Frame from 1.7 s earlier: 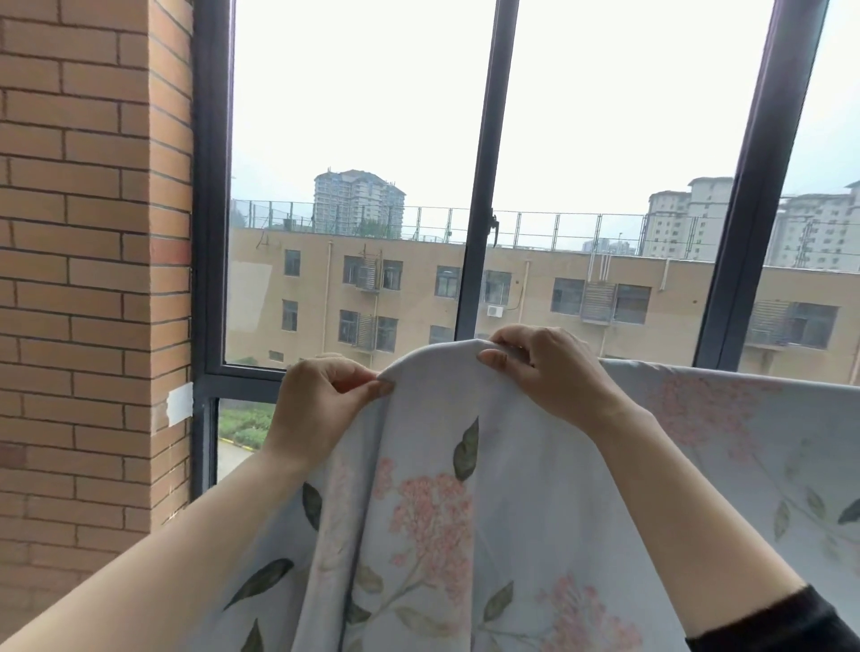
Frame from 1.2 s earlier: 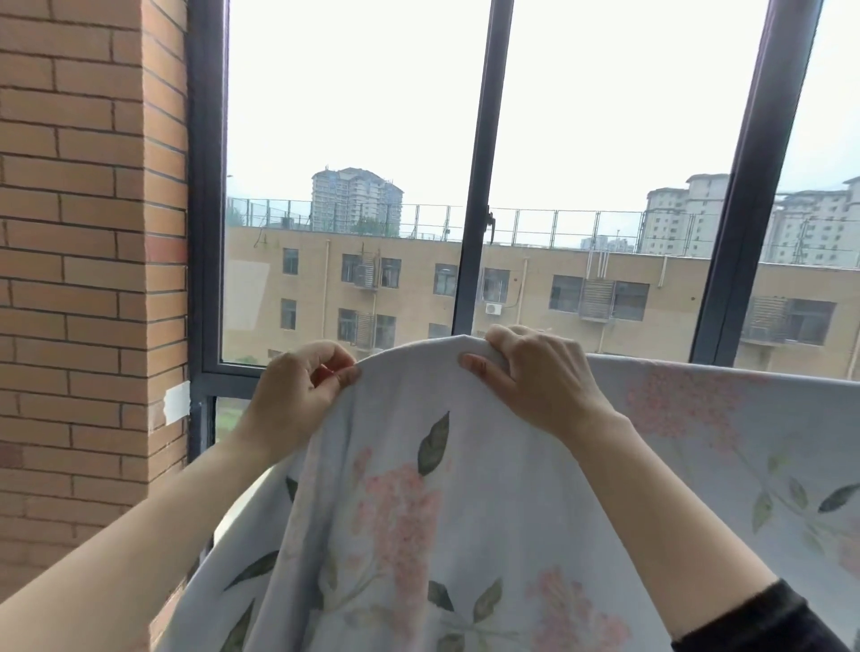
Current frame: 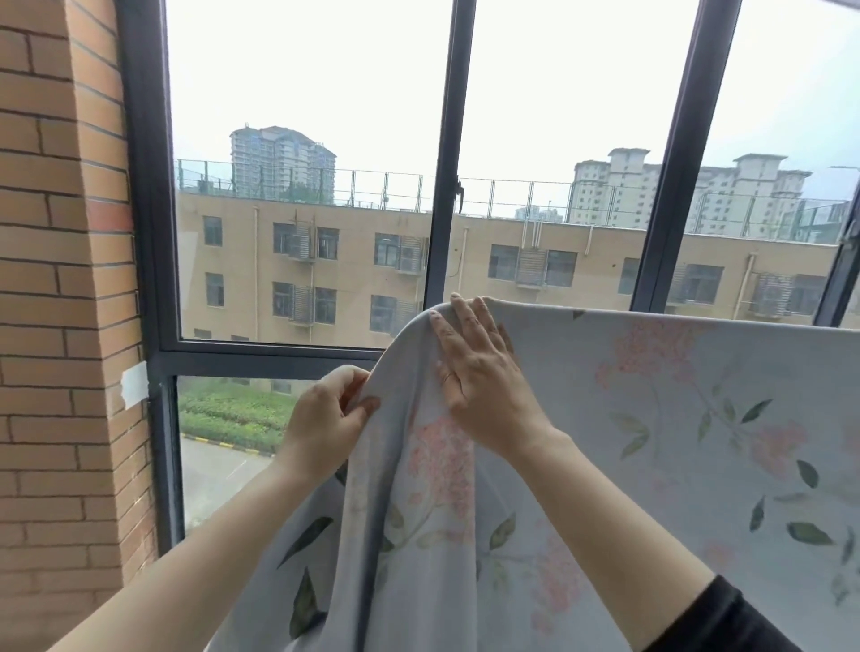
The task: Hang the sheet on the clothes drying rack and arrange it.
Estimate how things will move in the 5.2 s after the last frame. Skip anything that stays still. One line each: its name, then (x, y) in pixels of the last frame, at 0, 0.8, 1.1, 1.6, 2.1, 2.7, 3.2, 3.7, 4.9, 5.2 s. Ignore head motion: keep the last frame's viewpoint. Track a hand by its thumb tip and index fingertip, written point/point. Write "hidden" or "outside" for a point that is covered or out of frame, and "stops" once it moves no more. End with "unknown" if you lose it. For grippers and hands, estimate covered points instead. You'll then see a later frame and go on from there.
floral bed sheet: (591, 477) (571, 512) (571, 512) (571, 512) (583, 529) (522, 555) (519, 556) (497, 573) outside outside
left hand: (376, 399)/(376, 391) (277, 564)/(280, 527) outside/(162, 619) outside/(181, 640) (218, 599)/(203, 611) (160, 523)/(154, 530) (140, 539)/(126, 548) (170, 556)/(199, 520) outside outside
right hand: (441, 357)/(435, 307) (415, 548)/(405, 530) (302, 644)/(303, 613) outside (275, 637)/(378, 626) outside outside outside outside outside

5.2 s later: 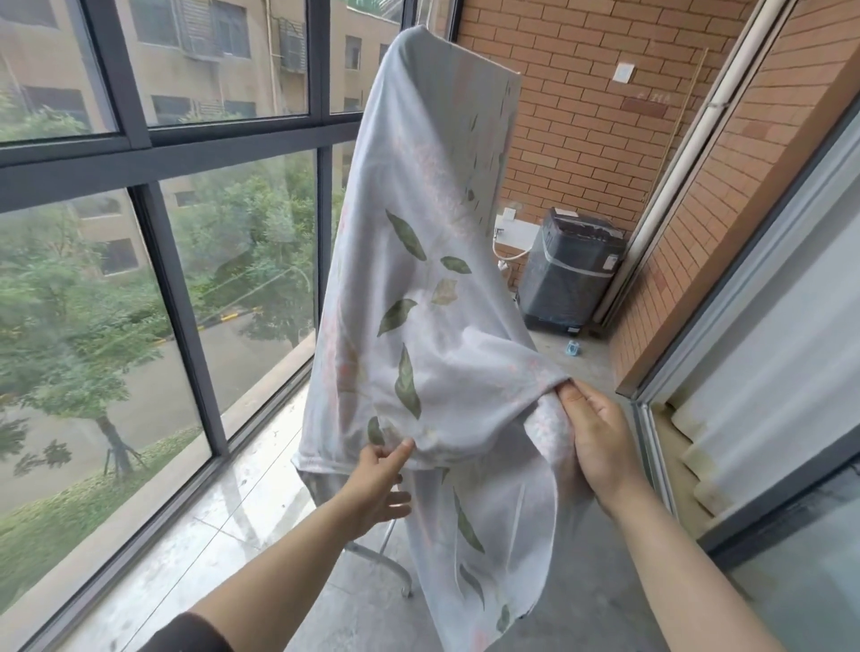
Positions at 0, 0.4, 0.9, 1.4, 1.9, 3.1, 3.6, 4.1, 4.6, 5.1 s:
floral bed sheet: (437, 316) (434, 309) (400, 277) (336, 303) (305, 306) (311, 285) (342, 307) (364, 322) (417, 263) (417, 263)
left hand: (414, 439)/(399, 453) (395, 449)/(381, 444) (255, 433)/(235, 430) outside unknown
right hand: (560, 382)/(533, 390) (554, 378)/(532, 387) (446, 429)/(444, 431) (326, 429)/(315, 413) (188, 448)/(168, 422) (235, 360)/(208, 340) (214, 434)/(201, 411) (253, 550)/(242, 522) (404, 563)/(391, 547) (727, 545)/(722, 534)

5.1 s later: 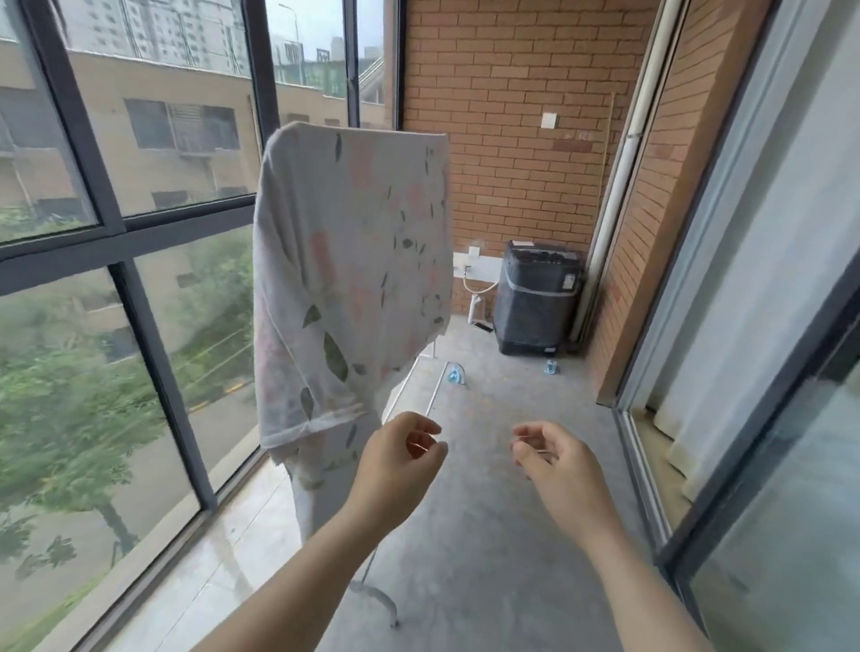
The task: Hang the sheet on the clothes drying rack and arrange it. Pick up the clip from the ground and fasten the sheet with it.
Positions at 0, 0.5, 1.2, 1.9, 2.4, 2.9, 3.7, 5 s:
large light blue clip: (456, 374) (456, 374) (456, 374) (456, 374) (456, 374) (456, 374) (456, 374) (487, 357)
left hand: (441, 442)/(441, 434) (483, 378)/(485, 374) (527, 317)/(528, 315) (516, 278)/(517, 277) (518, 267)/(519, 265) (501, 267)/(502, 267) (479, 314)/(477, 314) (490, 352)/(487, 350)
right hand: (516, 442)/(510, 433) (545, 382)/(542, 378) (568, 318)/(566, 313) (549, 282)/(546, 278) (547, 267)/(545, 265) (528, 265)/(526, 264) (498, 303)/(496, 303) (510, 348)/(508, 348)

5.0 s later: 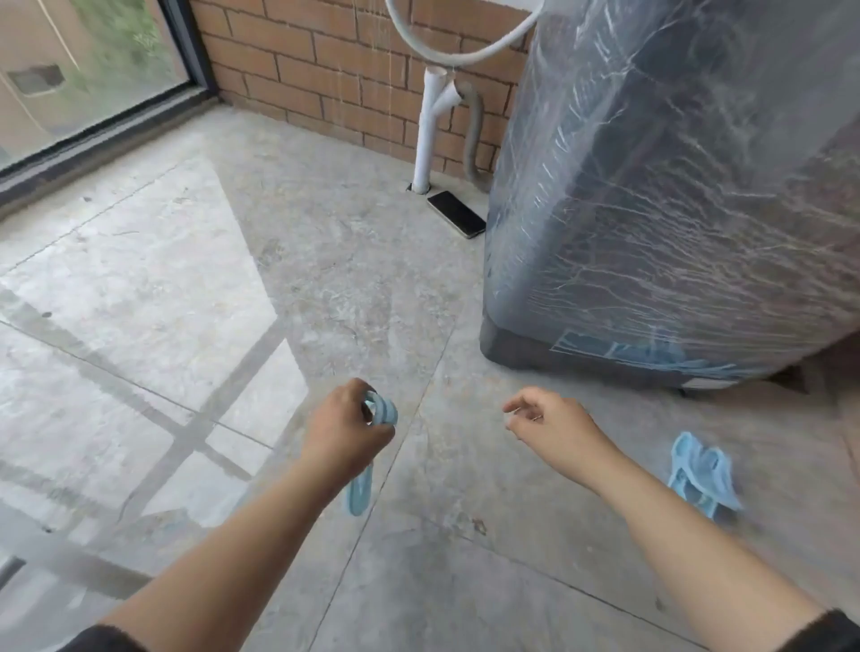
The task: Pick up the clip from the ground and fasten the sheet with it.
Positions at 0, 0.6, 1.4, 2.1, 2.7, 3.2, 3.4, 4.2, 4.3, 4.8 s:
large light blue clip: (367, 450) (520, 492) (482, 503) (453, 445) hidden hidden hidden hidden hidden hidden
large light blue clip: (701, 475) (706, 484) (563, 575) (595, 453) hidden hidden hidden hidden hidden hidden
left hand: (384, 424)/(376, 406) (546, 461)/(539, 448) (505, 460)/(481, 453) (515, 365)/(471, 348) unknown
right hand: (511, 417)/(502, 414) (697, 523)/(710, 489) (580, 553)/(612, 574) (651, 369)/(673, 344) unknown

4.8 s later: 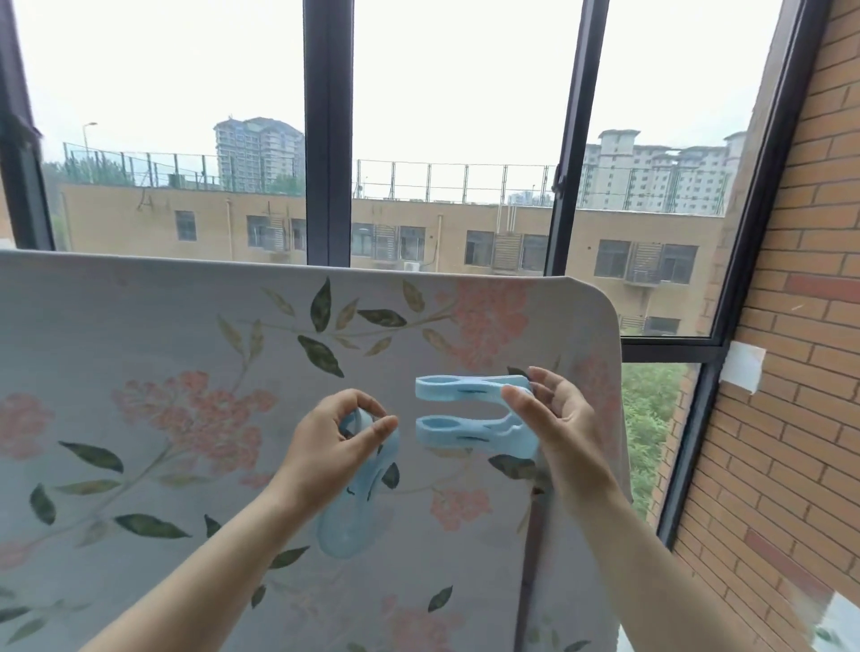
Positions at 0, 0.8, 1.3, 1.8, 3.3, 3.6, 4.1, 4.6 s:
large light blue clip: (352, 491) (397, 351) (394, 354) (399, 352) outside outside outside outside
large light blue clip: (477, 414) (528, 242) (508, 267) (510, 261) hidden hidden hidden hidden
left hand: (395, 416)/(383, 419) (433, 295)/(409, 260) (428, 294)/(408, 262) (434, 294)/(409, 257) outside outside outside outside
right hand: (508, 392)/(522, 368) (520, 204)/(528, 190) (484, 236)/(489, 221) (484, 231)/(480, 203) outside outside outside outside

